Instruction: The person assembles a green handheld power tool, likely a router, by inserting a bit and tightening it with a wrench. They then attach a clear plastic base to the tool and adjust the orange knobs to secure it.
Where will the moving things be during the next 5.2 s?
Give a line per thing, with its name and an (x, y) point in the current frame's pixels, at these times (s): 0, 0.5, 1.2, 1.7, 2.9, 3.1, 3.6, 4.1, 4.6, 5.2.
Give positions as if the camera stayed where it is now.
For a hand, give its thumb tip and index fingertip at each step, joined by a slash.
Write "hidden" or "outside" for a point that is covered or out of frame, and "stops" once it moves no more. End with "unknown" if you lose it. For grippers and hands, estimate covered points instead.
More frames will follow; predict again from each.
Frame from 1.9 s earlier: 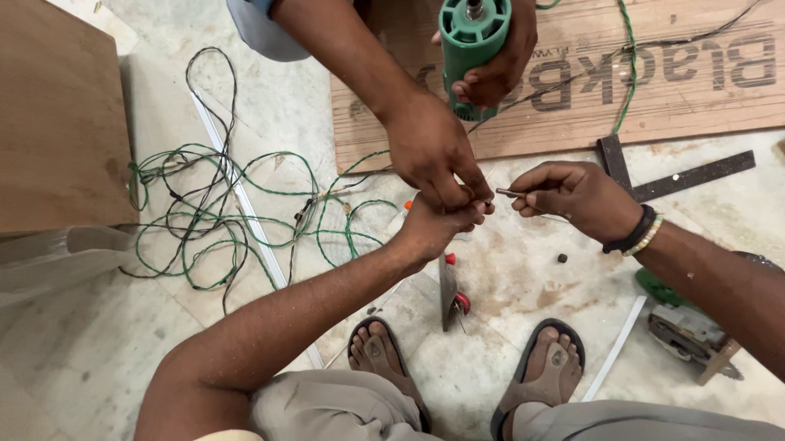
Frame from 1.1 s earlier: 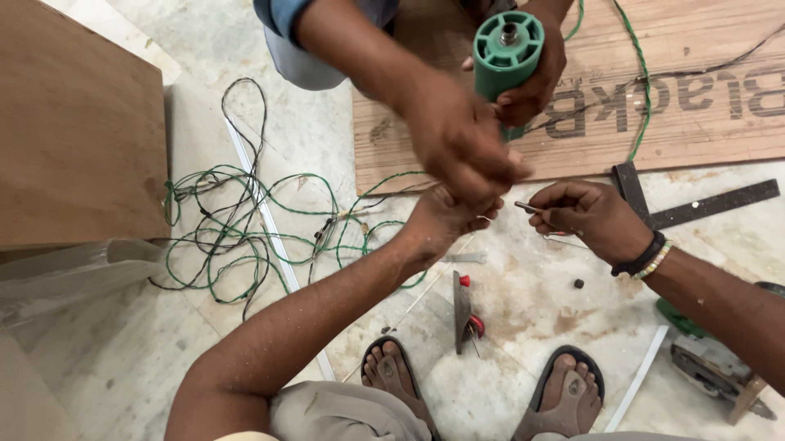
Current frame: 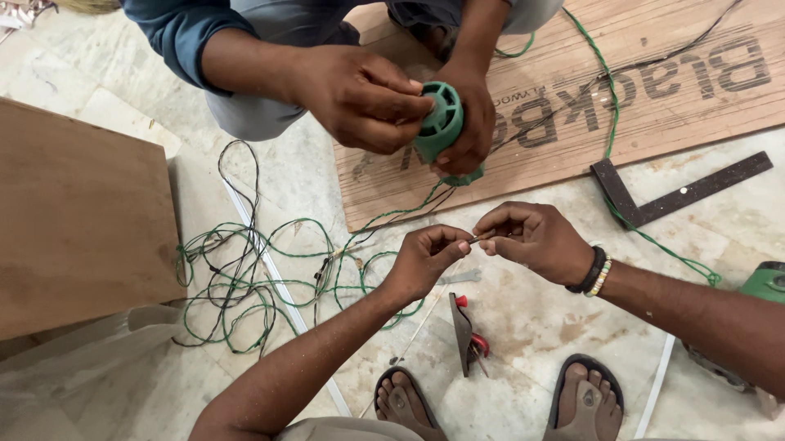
metal router bit: (476, 239) (498, 228) (511, 224) (514, 222) (600, 273) (615, 282) (644, 418) (604, 290) (413, 117) (420, 122)
left hand: (467, 246)/(471, 242) (487, 235)/(491, 238) (505, 233)/(506, 234) (507, 234)/(508, 235) (548, 380)/(552, 352) (541, 373)/(542, 353) (535, 359)/(533, 341) (513, 319)/(509, 296) (518, 322)/(516, 298) (509, 319)/(507, 297)
right hand: (488, 245)/(480, 233) (511, 225)/(502, 218) (522, 220)/(514, 214) (524, 220)/(517, 213) (604, 227)/(604, 230) (624, 279)/(614, 279) (639, 425)/(642, 414) (609, 295)/(608, 287) (422, 117)/(412, 113) (430, 120)/(418, 111)

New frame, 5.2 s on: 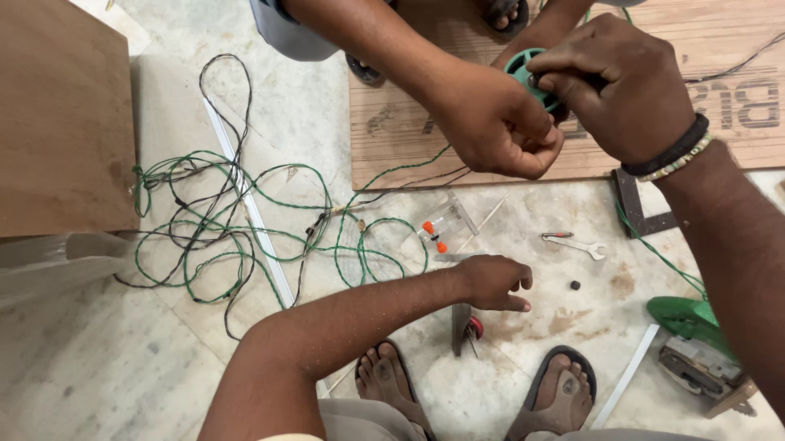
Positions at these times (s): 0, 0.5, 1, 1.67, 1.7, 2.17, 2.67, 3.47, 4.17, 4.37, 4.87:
metal router bit: (535, 81) (586, 68) (668, 46) hidden hidden hidden hidden (696, 45) stops
black collet nut: (574, 285) (574, 285) (574, 285) (574, 285) (574, 285) (574, 285) (574, 285) (581, 168) (663, 103) (660, 90) (638, 91)
left hand: (525, 311)/(521, 288) (523, 311)/(519, 288) (519, 298)/(514, 276) (523, 242)/(514, 221) (523, 239)/(514, 219) (510, 205)/(500, 185) (480, 221)/(471, 203) (496, 230)/(485, 212) (491, 210)/(481, 191) (490, 216)/(481, 196) (491, 206)/(482, 186)
right hand: (552, 82)/(546, 66) (630, 30)/(605, 4) (646, 18)/outside (611, 30)/(609, 6) (611, 30)/(608, 7) (592, 57)/(612, 23) (636, 126)/(654, 127) (588, 161)/(573, 158) (675, 103)/(645, 78) (678, 84)/(634, 79) (659, 85)/(613, 91)

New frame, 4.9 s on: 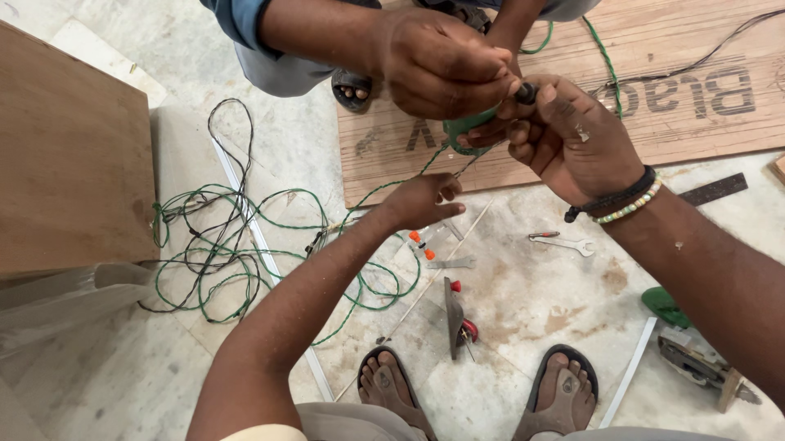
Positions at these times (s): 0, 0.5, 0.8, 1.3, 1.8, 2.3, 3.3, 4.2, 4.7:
green handheld router: (471, 125) (471, 125) (471, 125) (471, 125) (471, 125) (471, 125) (508, 109) (499, 101) (504, 104)
black collet nut: (525, 93) (527, 96) (515, 93) hidden hidden hidden (527, 76) (520, 71) (517, 68)
left hand: (462, 211)/(455, 193) (463, 199)/(455, 179) (457, 159)/(448, 148) (457, 150)/(439, 123) (483, 165)/(449, 111) (519, 148)/(501, 115) (531, 154)/(516, 114) (528, 151)/(504, 111) (530, 146)/(511, 128)
right hand: (556, 87)/(525, 95) (548, 106)/(524, 87) (537, 94)/(510, 86) (580, 71)/(569, 81) (561, 86)/(550, 92) (537, 85)/(535, 56) (529, 97)/(516, 51) (549, 95)/(544, 55) (516, 94)/(522, 35)

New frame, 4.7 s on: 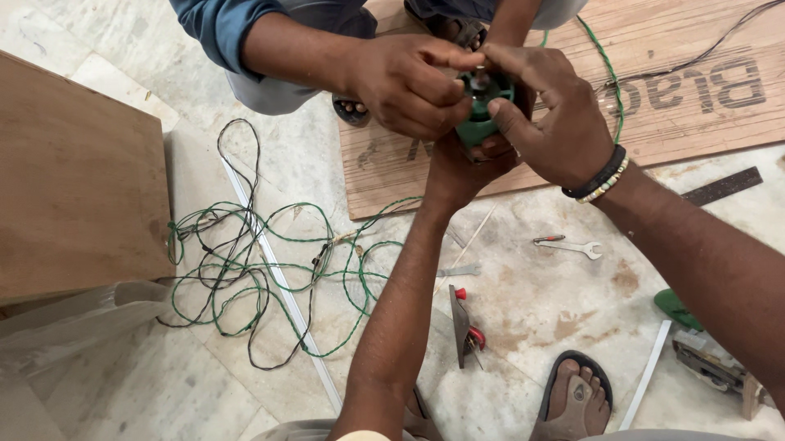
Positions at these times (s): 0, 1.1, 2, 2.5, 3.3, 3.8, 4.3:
green handheld router: (483, 115) (487, 124) (492, 134) (480, 131) (492, 120) (509, 160) (519, 301)
metal router bit: (480, 74) (480, 74) (480, 74) (480, 74) (480, 74) (515, 125) (581, 280)
black collet nut: (481, 85) (492, 92) hidden hidden hidden (517, 130) (565, 293)
left hand: (516, 154)/(496, 137) (517, 159)/(499, 127) (515, 161)/(500, 154) (517, 162)/(500, 151) (522, 166)/(505, 142) (552, 192)/(536, 163) (520, 335)/(514, 297)

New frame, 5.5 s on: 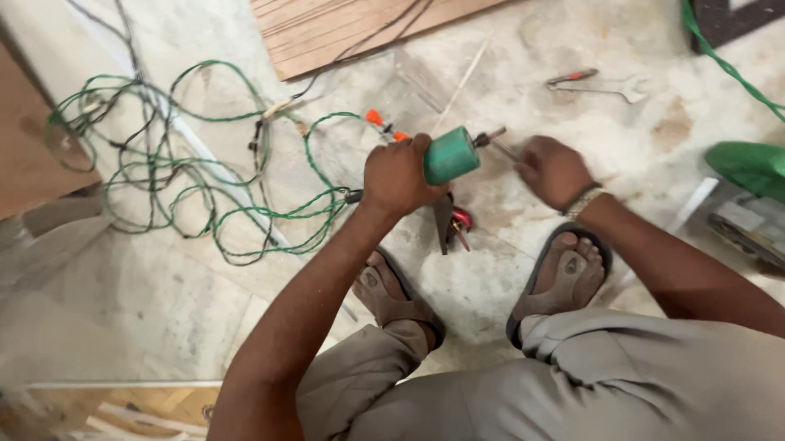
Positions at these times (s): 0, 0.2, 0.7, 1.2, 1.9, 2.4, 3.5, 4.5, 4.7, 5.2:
green handheld router: (429, 165) (464, 145) (462, 137) (444, 139) (454, 133) (445, 132) (444, 132) (440, 143) stops
metal router bit: (495, 134) (532, 131) (527, 130) (530, 126) (534, 120) (532, 115) (530, 122) (530, 128) stops
black collet nut: (482, 140) (518, 134) (513, 131) (516, 128) (520, 122) (520, 117) (516, 123) (517, 130) stops
small flat wrench: (507, 152) (576, 165) (548, 143) (550, 113) (502, 82) (518, 79) (505, 98) (510, 87) stops
large silver wrench: (604, 88) (604, 88) (604, 88) (604, 88) (593, 94) (593, 102) (552, 143) (531, 101) (529, 93) (536, 151)
left hand: (443, 184)/(424, 152) (465, 168)/(454, 136) (465, 168)/(460, 120) (570, 108)/(565, 89) (512, 74)/(511, 63) (525, 88)/(523, 71) (514, 67)/(505, 71) (520, 96)/(513, 79) stops
right hand: (518, 171)/(524, 164) (571, 188)/(576, 182) (548, 166)/(550, 159) (525, 132)/(532, 121) (610, 121)/(622, 113) (578, 112)/(584, 106) (551, 141)/(537, 132) (535, 83)/(532, 96) (539, 70)/(531, 89) (532, 151)/(528, 149)

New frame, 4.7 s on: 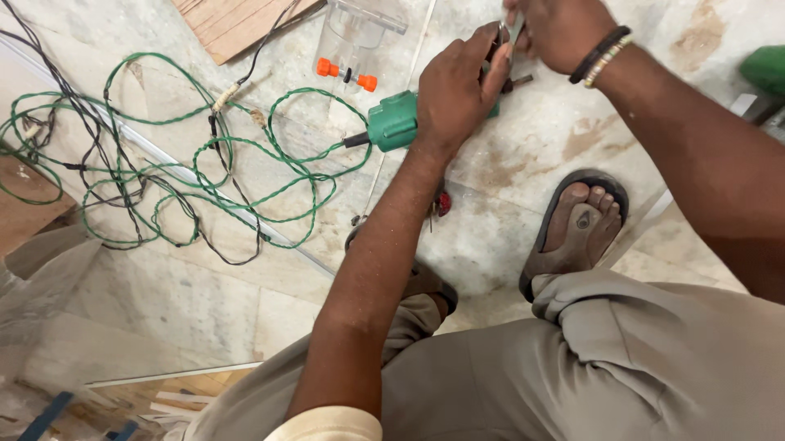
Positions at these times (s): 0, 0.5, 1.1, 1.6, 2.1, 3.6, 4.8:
small flat wrench: (500, 34) (497, 33) (502, 41) (497, 32) (496, 32) (503, 50) (502, 36)
large silver wrench: (516, 29) (530, 114) (526, 31) (539, 129) (542, 108) (527, 27) (545, 113)
right hand: outside/(519, 23) (526, 114)/(521, 112) outside/(539, 22) (531, 125)/(531, 125) (526, 104)/(526, 92) (554, 11)/(542, 20) (540, 105)/(531, 96)

